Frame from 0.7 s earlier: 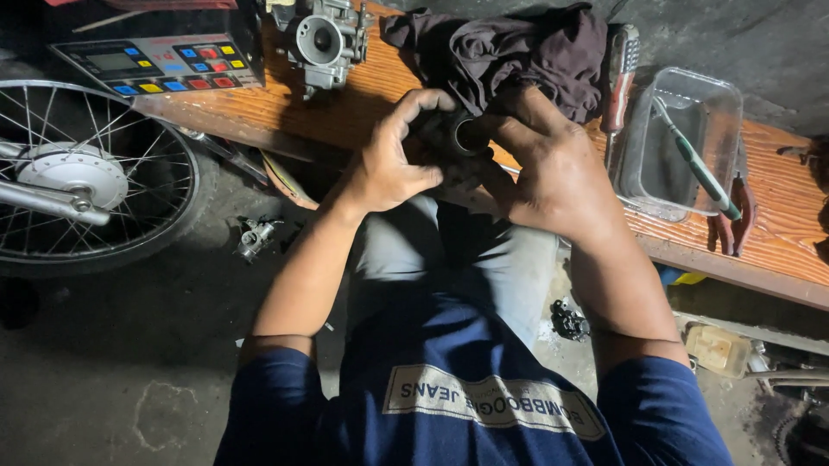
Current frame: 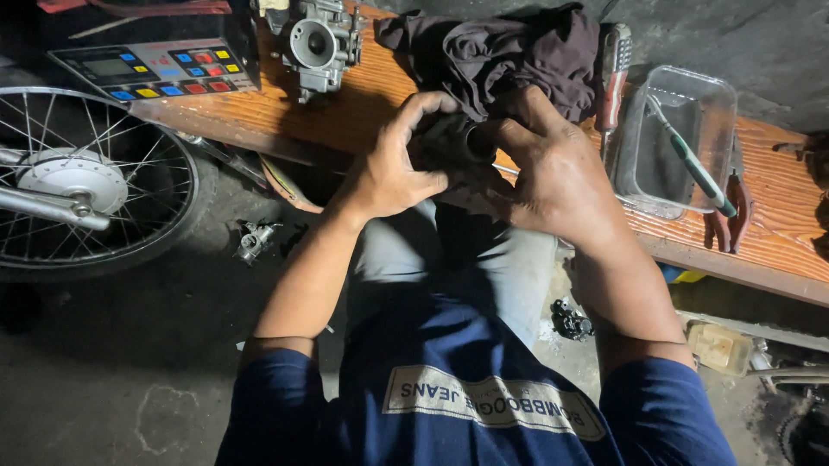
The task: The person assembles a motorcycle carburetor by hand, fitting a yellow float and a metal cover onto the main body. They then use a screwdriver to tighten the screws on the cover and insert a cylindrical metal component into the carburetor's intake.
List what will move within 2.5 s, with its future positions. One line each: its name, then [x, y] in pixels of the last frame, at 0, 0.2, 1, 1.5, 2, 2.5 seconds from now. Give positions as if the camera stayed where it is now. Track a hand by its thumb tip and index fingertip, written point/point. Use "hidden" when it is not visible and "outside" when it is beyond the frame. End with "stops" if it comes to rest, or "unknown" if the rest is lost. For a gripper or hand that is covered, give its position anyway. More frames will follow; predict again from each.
metal carburetor body with round bore: [461, 145] [458, 143] [462, 147] [458, 140] [465, 145] [481, 143]
left hand: [445, 175]/[454, 107] [442, 169]/[452, 106] [452, 175]/[445, 103] [447, 163]/[452, 112] [474, 181]/[465, 106] [469, 173]/[464, 80]
right hand: [471, 190]/[487, 147] [463, 186]/[473, 134] [511, 135]/[501, 118] [481, 167]/[488, 140] [500, 135]/[488, 130] [501, 106]/[497, 101]

